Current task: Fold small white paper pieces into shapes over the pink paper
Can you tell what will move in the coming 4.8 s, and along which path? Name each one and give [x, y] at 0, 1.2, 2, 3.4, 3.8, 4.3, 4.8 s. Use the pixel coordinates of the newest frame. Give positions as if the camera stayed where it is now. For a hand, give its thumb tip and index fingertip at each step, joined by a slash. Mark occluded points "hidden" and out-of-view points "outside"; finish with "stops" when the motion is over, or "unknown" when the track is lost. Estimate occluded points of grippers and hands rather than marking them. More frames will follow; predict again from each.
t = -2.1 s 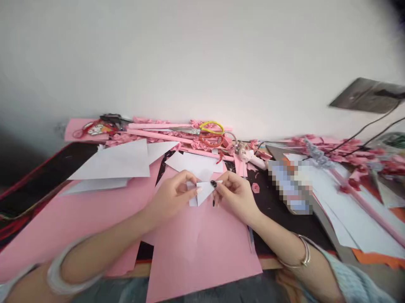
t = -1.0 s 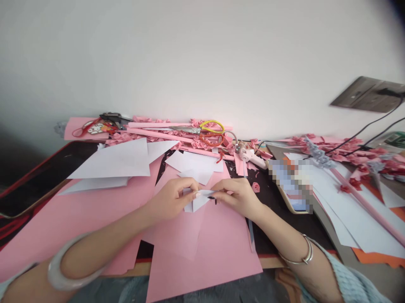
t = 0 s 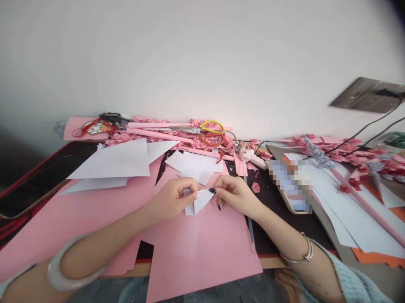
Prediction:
small folded white paper: [200, 201] [201, 202] [201, 205] [200, 195] [200, 188] [204, 211] [203, 194]
left hand: [201, 193]/[197, 200] [203, 194]/[196, 203] [203, 199]/[198, 191] [201, 188]/[199, 190] [198, 182]/[196, 183] [205, 202]/[203, 204] [203, 189]/[199, 191]
right hand: [214, 187]/[216, 194] [215, 188]/[221, 200] [215, 193]/[223, 203] [205, 189]/[215, 200] [210, 187]/[219, 199] [209, 189]/[220, 198] [208, 190]/[214, 195]

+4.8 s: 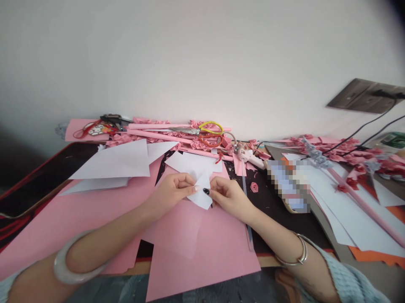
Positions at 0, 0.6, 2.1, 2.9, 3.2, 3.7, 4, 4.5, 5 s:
left hand: [202, 188]/[197, 190] [198, 183]/[199, 178] [203, 195]/[207, 178] [203, 191]/[209, 199] [203, 190]/[210, 195] [202, 192]/[212, 197] [202, 192]/[207, 193] [197, 191]/[204, 194] [205, 195]/[204, 208]
right hand: [206, 190]/[212, 194] [214, 182]/[214, 181] [212, 189]/[210, 182] [209, 188]/[209, 189] [208, 190]/[210, 190] [211, 188]/[214, 193] [212, 190]/[213, 196] [211, 191]/[209, 196] [213, 193]/[210, 196]

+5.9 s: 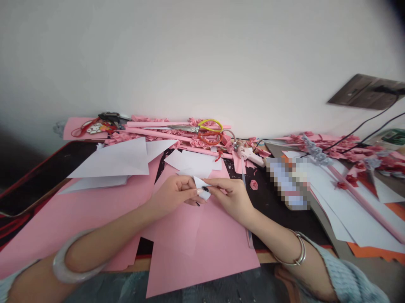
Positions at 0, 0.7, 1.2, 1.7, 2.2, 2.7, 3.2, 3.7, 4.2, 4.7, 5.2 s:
small folded white paper: [202, 188] [206, 199] [205, 199] [207, 200] [207, 199] [207, 198] [217, 184] [208, 196] [206, 190] [219, 176] [201, 186]
left hand: [202, 191]/[196, 196] [197, 194]/[199, 193] [198, 194]/[198, 195] [196, 191]/[198, 196] [196, 191]/[199, 198] [196, 190]/[199, 196] [188, 176]/[191, 180] [196, 188]/[203, 193] [193, 184]/[197, 188] [188, 174]/[193, 175] [200, 184]/[209, 183]
right hand: [209, 187]/[200, 180] [207, 191]/[203, 192] [206, 194]/[202, 194] [207, 191]/[202, 195] [209, 190]/[202, 195] [212, 187]/[209, 192] [221, 177]/[221, 183] [210, 188]/[202, 192] [216, 182]/[210, 183] [225, 175]/[223, 179] [211, 186]/[206, 177]

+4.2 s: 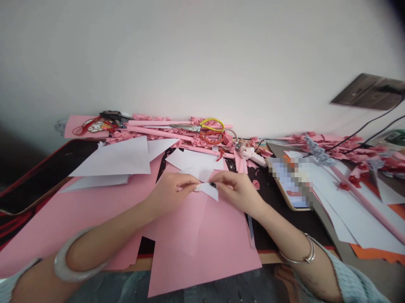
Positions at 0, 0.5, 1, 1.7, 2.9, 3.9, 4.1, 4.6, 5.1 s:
small folded white paper: [208, 190] [221, 176] [203, 186] [204, 190] [206, 184] [198, 190] [203, 187] stops
left hand: [196, 184]/[200, 188] [191, 174]/[195, 175] [203, 184]/[212, 183] [198, 188]/[204, 191] [194, 182]/[200, 184] [198, 180]/[202, 181] [200, 182]/[202, 175] [200, 185]/[203, 175] [197, 184]/[204, 182]
right hand: [219, 182]/[213, 183] [228, 175]/[225, 179] [214, 186]/[209, 177] [215, 186]/[208, 190] [223, 182]/[218, 187] [214, 186]/[211, 182] [216, 180]/[214, 178] [216, 182]/[213, 173] [215, 183]/[211, 183]

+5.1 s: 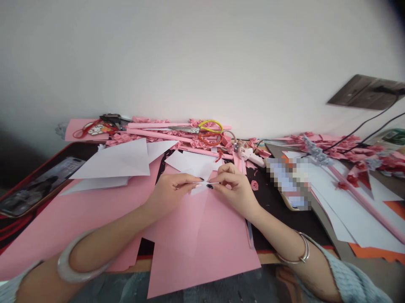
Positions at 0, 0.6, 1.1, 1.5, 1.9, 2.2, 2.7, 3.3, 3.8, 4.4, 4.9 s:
small folded white paper: [201, 187] [202, 186] [216, 169] [201, 187] [205, 174] [206, 185] [204, 184] [207, 175] [204, 190] [209, 188] [210, 195]
left hand: [195, 185]/[201, 183] [196, 184]/[202, 187] [189, 178]/[195, 182] [196, 187]/[203, 188] [193, 178]/[200, 170] [204, 190]/[210, 177] [197, 183]/[203, 184] [190, 180]/[196, 181] [197, 187]/[204, 189] [198, 189]/[203, 174] [201, 188]/[199, 186]
right hand: [212, 184]/[209, 183] [212, 186]/[203, 187] [226, 174]/[218, 170] [212, 187]/[206, 190] [222, 178]/[218, 178] [213, 187]/[205, 186] [215, 183]/[209, 186] [225, 175]/[217, 176] [211, 187]/[207, 191] [214, 181]/[210, 182] [208, 193]/[205, 182]

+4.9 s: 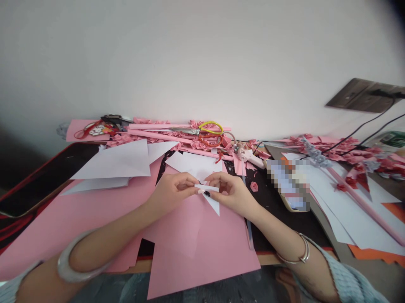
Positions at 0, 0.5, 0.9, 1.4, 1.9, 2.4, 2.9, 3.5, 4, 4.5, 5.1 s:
small folded white paper: [210, 196] [206, 194] [207, 191] [205, 186] [202, 186] [216, 171] [204, 191] [210, 179] [198, 181] [201, 188] [201, 187]
left hand: [201, 188]/[199, 187] [200, 184]/[195, 180] [196, 182]/[199, 178] [196, 184]/[198, 179] [196, 184]/[202, 185] [192, 180]/[197, 184] [197, 186]/[203, 189] [200, 189]/[207, 172] [199, 186]/[204, 169] [202, 191]/[208, 176] [199, 187]/[205, 182]
right hand: [209, 194]/[205, 183] [212, 187]/[211, 178] [211, 188]/[208, 176] [211, 187]/[206, 178] [213, 186]/[206, 187] [227, 175]/[219, 175] [213, 186]/[209, 192] [218, 181]/[213, 181] [213, 186]/[206, 175] [217, 184]/[207, 180] [212, 186]/[206, 188]

